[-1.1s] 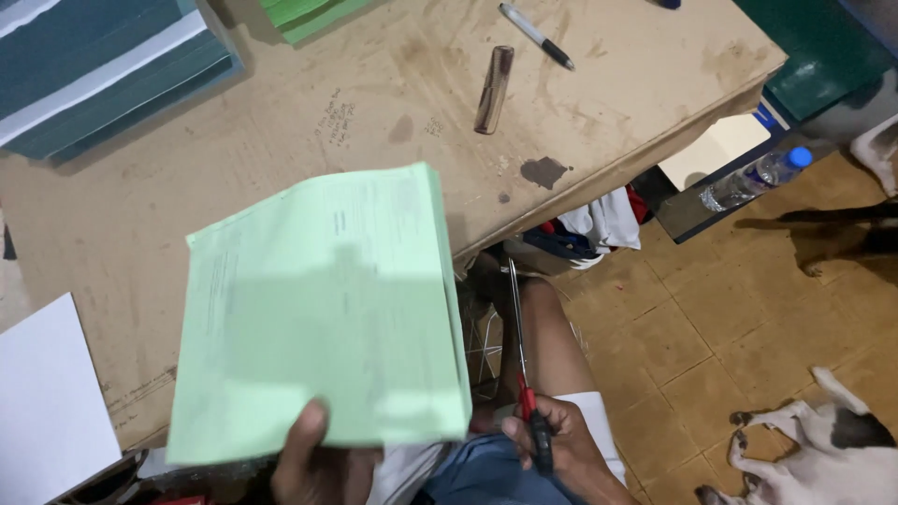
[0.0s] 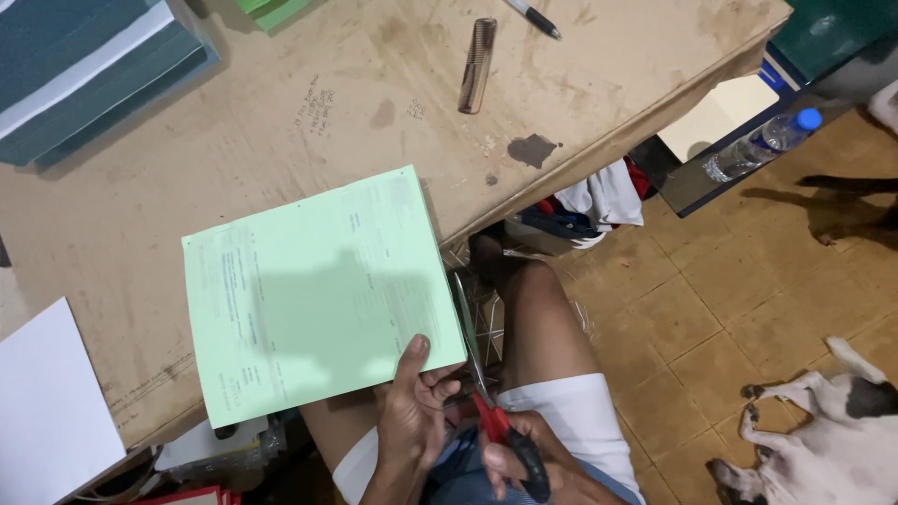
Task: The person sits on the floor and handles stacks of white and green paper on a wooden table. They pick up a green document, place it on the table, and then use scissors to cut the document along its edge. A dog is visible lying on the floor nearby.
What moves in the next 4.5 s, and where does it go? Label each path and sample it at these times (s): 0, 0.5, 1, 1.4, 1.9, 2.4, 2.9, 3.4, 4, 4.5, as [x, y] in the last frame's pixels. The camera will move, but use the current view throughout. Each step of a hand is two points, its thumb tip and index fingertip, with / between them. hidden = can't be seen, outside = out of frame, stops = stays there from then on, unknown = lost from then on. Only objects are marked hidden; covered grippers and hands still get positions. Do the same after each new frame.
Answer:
light green paper document: [323, 297] [323, 298] [322, 298] [323, 298] [322, 300] [324, 306] [323, 310] [325, 315] [327, 325] [337, 338]
red and black handled scissors: [484, 396] [482, 404] [484, 397] [483, 395] [482, 390] [474, 384] [477, 383] [473, 394] [474, 388] [499, 380]
left hand: [422, 340]/[429, 339] [426, 342]/[429, 343] [421, 342]/[426, 340] [422, 342]/[426, 341] [424, 345]/[428, 346] [425, 350]/[433, 372] [425, 357]/[435, 372] [426, 371]/[420, 353] [386, 385]/[372, 353] [396, 391]/[391, 370]
right hand: [479, 451]/[488, 465] [469, 454]/[487, 473] [468, 451]/[502, 463] [472, 452]/[484, 463] [461, 439]/[489, 459] [454, 429]/[449, 424] [462, 433]/[455, 424] [445, 424]/[441, 429] [449, 427]/[449, 428] [471, 426]/[484, 433]

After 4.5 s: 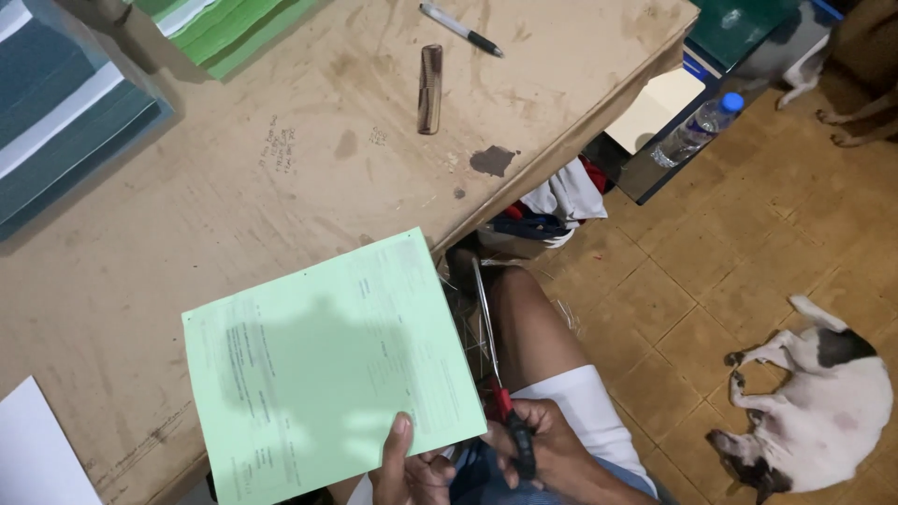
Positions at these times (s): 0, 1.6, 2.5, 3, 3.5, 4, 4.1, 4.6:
light green paper document: [334, 372] hidden hidden [326, 362] [329, 368] [173, 339] [181, 307] [189, 282]
red and black handled scissors: [500, 387] [486, 386] [510, 357] [513, 417] [561, 281] [477, 112] [476, 107] [414, 105]
right hand: [479, 437]/[494, 442] [465, 417]/[481, 441] [492, 395]/[513, 414] [512, 468]/[526, 475] [577, 323]/[587, 317] [518, 140]/[536, 130] [510, 130]/[516, 119] [416, 184]/[418, 170]

